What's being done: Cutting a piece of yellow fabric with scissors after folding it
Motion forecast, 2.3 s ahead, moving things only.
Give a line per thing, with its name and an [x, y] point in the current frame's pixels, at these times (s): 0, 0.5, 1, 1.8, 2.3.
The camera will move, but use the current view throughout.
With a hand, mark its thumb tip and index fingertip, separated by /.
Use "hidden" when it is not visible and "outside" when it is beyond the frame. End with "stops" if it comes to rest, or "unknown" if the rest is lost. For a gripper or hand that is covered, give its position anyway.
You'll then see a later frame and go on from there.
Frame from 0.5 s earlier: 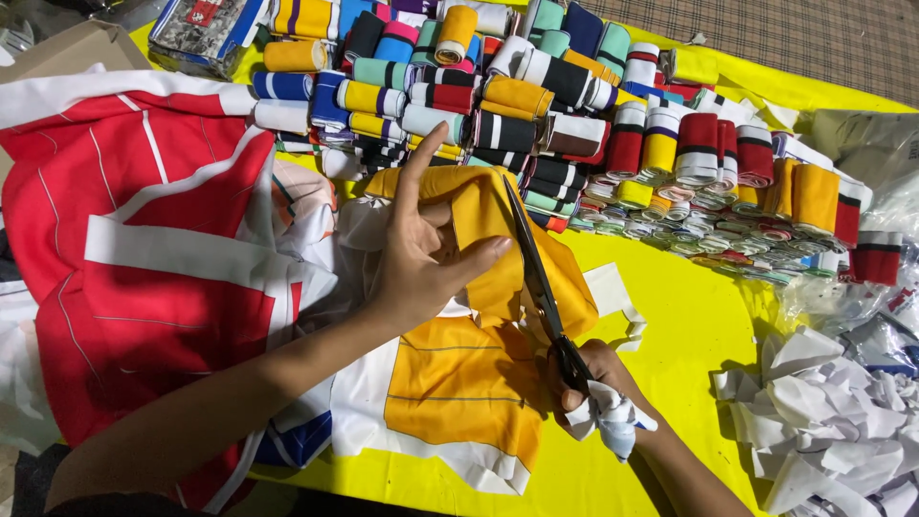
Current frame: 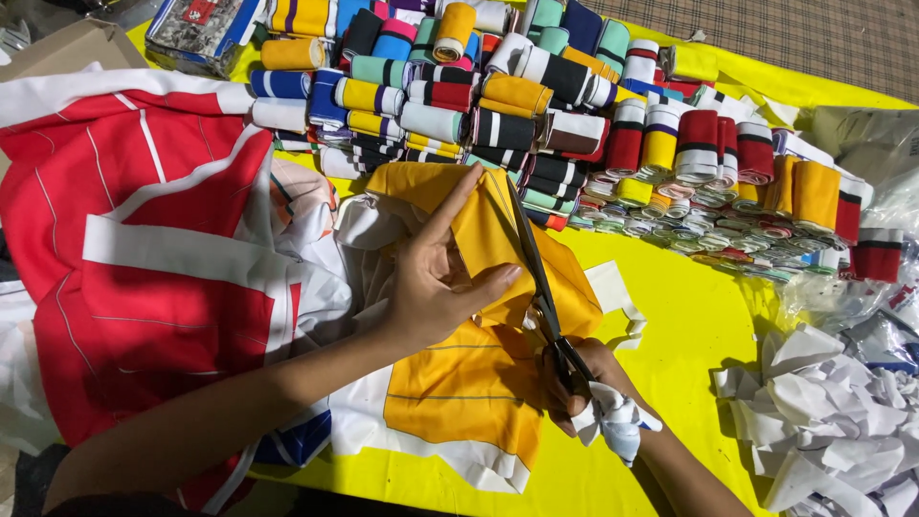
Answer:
left hand: [513, 272]/[476, 171] [512, 271]/[470, 172] [514, 275]/[472, 176] [517, 282]/[474, 177] [521, 291]/[480, 183]

